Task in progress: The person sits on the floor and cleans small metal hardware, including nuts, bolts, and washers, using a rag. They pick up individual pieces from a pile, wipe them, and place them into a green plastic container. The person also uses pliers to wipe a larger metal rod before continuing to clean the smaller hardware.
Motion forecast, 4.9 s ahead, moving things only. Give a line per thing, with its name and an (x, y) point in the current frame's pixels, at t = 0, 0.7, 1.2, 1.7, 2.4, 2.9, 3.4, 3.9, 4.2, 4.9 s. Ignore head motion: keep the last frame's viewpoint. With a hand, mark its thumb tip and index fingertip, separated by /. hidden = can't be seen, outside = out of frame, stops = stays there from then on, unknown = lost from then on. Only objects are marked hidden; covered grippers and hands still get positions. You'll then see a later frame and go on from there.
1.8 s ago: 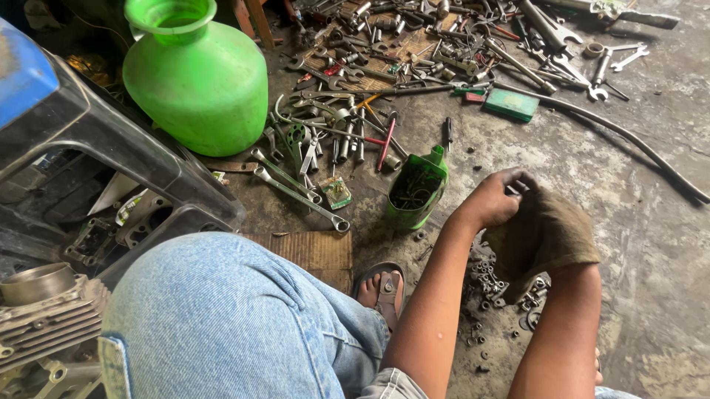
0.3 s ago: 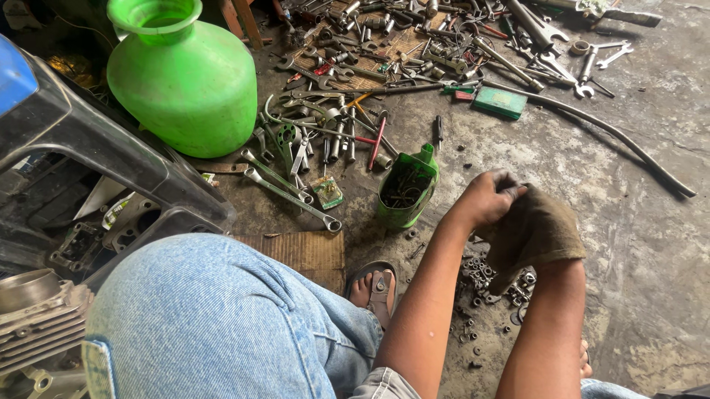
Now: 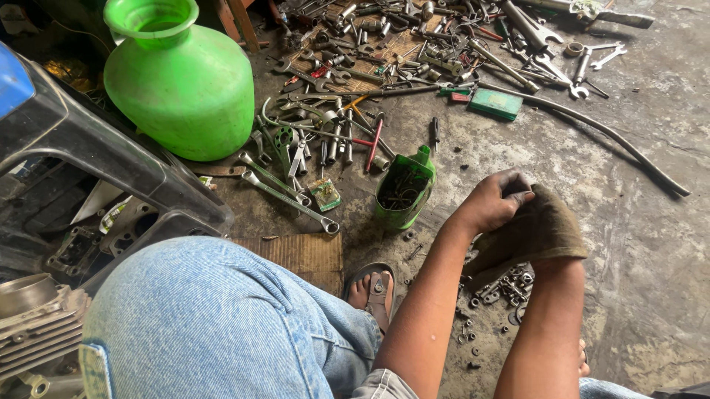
dirty olive-brown rag: (538, 231) (542, 225) (551, 224) (544, 228) (547, 226) (553, 220) (547, 225) (601, 247) (613, 255) (618, 250)
small dark metal fastener: (526, 191) hidden hidden (531, 178) (525, 180) (534, 182) (536, 180) hidden hidden hidden
left hand: (534, 196)/(532, 192) (526, 232)/(524, 220) (534, 207)/(525, 203) (533, 184)/(530, 182) (528, 187)/(531, 183) (538, 189)/(535, 186) (537, 186)/(537, 190) (424, 152)/(405, 149) (484, 209)/(487, 188) (455, 244)/(449, 231)
right hand: (534, 186)/(523, 189) (517, 179)/(518, 169) (570, 177)/(553, 177) (551, 179)/(530, 188) (509, 180)/(515, 154) (535, 187)/(540, 169) (528, 188)/(530, 185) (583, 222)/(597, 232) (594, 234)/(616, 254) (588, 229)/(609, 235)

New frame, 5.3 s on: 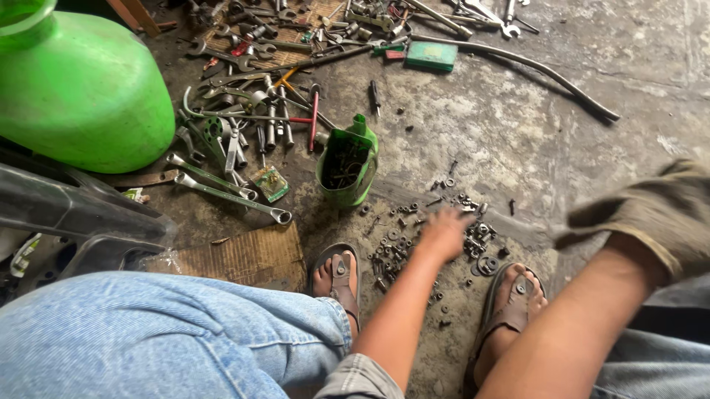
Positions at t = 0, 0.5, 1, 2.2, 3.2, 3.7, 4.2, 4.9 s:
dirty olive-brown rag: (657, 218) (651, 219) (630, 219) (487, 195) (504, 189) (483, 192) (490, 191) (519, 191)
large metal ring washer: hidden hidden hidden (473, 140) (494, 141) (473, 143) (471, 141) (496, 153)
left hand: (459, 240)/(470, 218) (444, 228)/(467, 203) (493, 271)/(502, 254) (465, 139)/(462, 138) (490, 144)/(493, 151) (428, 156)/(422, 158) (460, 130)/(461, 138) (494, 155)/(495, 169)
right hand: (582, 225)/(660, 217) (611, 196)/(653, 216) (564, 211)/(633, 193) (472, 164)/(474, 166) (486, 141)/(483, 149) (439, 162)/(453, 159) (456, 158)/(461, 152) (493, 156)/(493, 162)

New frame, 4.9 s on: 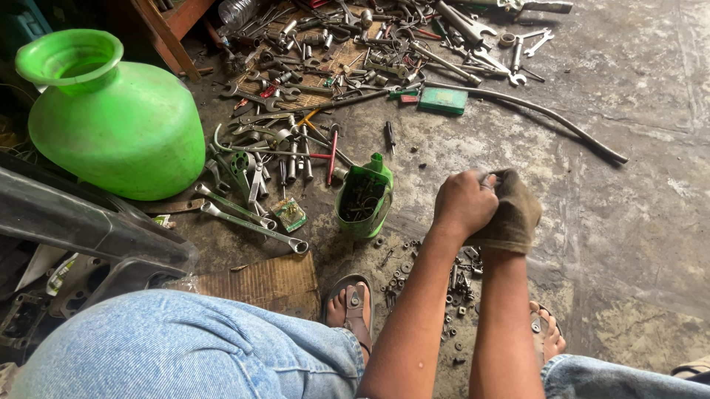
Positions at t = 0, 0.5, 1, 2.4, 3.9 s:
dirty olive-brown rag: (510, 214) (493, 217) (484, 218) (474, 210) (470, 231)
large metal ring washer: (488, 180) (472, 171) (463, 180) (456, 180) (438, 197)
left hand: (487, 181)/(488, 193) (466, 163)/(468, 177) (462, 181)/(460, 182) (448, 167)/(449, 174) (435, 182)/(436, 193)
right hand: (486, 182)/(486, 188) (452, 183)/(453, 168) (460, 194)/(468, 187) (470, 173)/(461, 173) (429, 218)/(431, 217)

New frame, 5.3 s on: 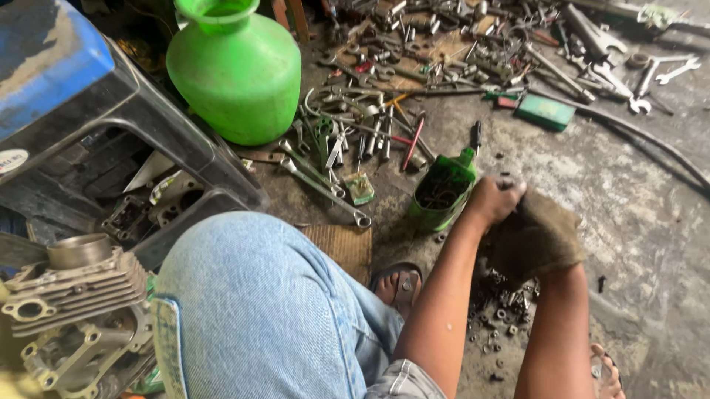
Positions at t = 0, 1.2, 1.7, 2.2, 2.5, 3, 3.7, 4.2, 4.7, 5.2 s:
dirty olive-brown rag: (536, 236) (595, 247) (599, 235) (599, 233) (605, 230) (601, 238) (610, 270) (610, 275) (630, 256) (636, 275)
left hand: (524, 186)/(520, 192) (599, 200)/(591, 213) (563, 170)/(569, 187) (582, 174)/(582, 195) (574, 178)/(580, 192) (585, 184)/(593, 203) (451, 159)/(435, 169) (460, 164)/(442, 174) (497, 195)/(500, 186) (485, 253)/(497, 244)
right hand: (517, 210)/(524, 199) (610, 204)/(586, 199) (583, 203)/(590, 196) (599, 189)/(598, 201) (599, 187)/(602, 191) (590, 195)/(583, 201) (678, 256)/(660, 248) (671, 268)/(654, 252) (686, 242)/(677, 224) (680, 256)/(681, 246)

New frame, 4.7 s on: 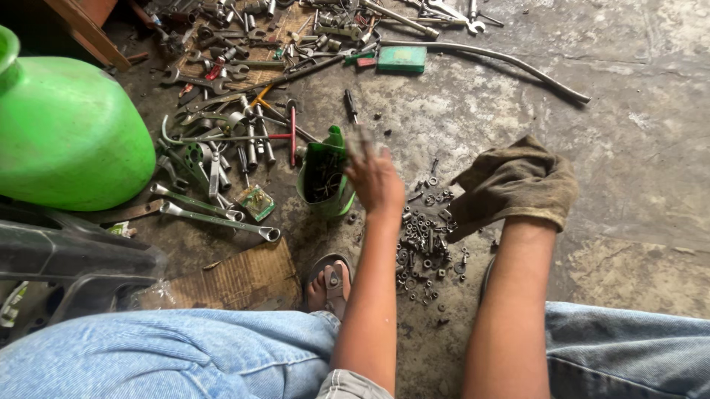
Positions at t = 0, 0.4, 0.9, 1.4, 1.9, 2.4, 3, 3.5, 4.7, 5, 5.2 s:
dirty olive-brown rag: (518, 186) (533, 196) (529, 204) (486, 201) (484, 199) (522, 186) (548, 191) (546, 186) (511, 182) (506, 189) (510, 178)
small steel bolt: hidden hidden hidden (450, 163) (464, 167) hidden hidden hidden hidden hidden hidden
left hand: (386, 171)/(387, 161) (405, 225)/(413, 212) (400, 220)/(397, 215) (451, 169)/(450, 158) (467, 167)/(469, 159) (494, 178)/(515, 149) (502, 179)/(536, 141) (463, 169)/(488, 121) (436, 158)/(453, 115) (434, 158)/(453, 116) (460, 157)/(483, 129)
right hand: (556, 157)/(543, 143) (561, 165)/(558, 157) (562, 179)/(554, 160) (470, 170)/(473, 175) (441, 173)/(443, 158) (518, 128)/(500, 146) (545, 136)/(543, 144) (561, 120)/(550, 125) (531, 137)/(517, 124) (481, 156)/(506, 133) (481, 166)/(507, 125)

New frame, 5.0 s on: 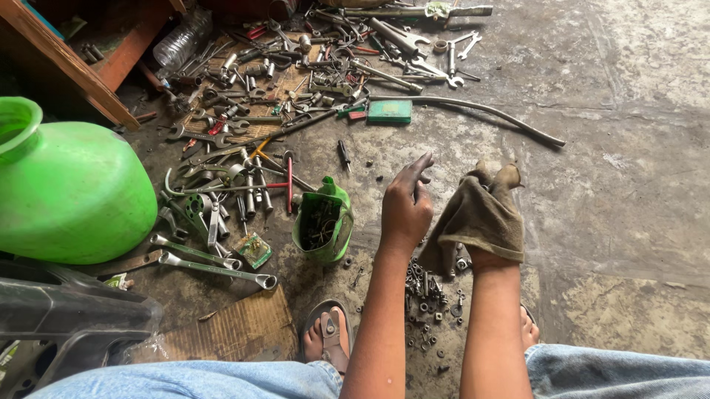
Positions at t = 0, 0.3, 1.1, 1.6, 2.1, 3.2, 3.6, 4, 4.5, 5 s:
dirty olive-brown rag: (481, 218) (484, 208) (487, 215) (509, 225) (513, 222) (463, 232) (458, 223) (472, 218) (479, 217) (486, 218)
small steel bolt: hidden hidden (467, 191) (353, 194) hidden hidden hidden hidden hidden hidden
small metal screw: hidden hidden hidden hidden hidden (432, 199) (435, 192) (439, 185) (454, 179) (454, 177)
left hand: (416, 193)/(429, 156) (438, 191)/(456, 167) (469, 198)/(466, 191) (361, 198)/(349, 190) (396, 225)/(393, 215) (428, 206)/(430, 210) (438, 198)/(437, 199) (437, 185)/(437, 192) (452, 185)/(452, 191) (457, 184)/(455, 192)
right hand: (457, 190)/(477, 168) (458, 198)/(477, 162) (447, 190)/(460, 179) (482, 183)/(497, 172) (493, 196)/(506, 185) (440, 207)/(444, 193) (436, 193)/(437, 187) (451, 190)/(454, 178) (467, 178)/(457, 167) (452, 177)/(457, 158)

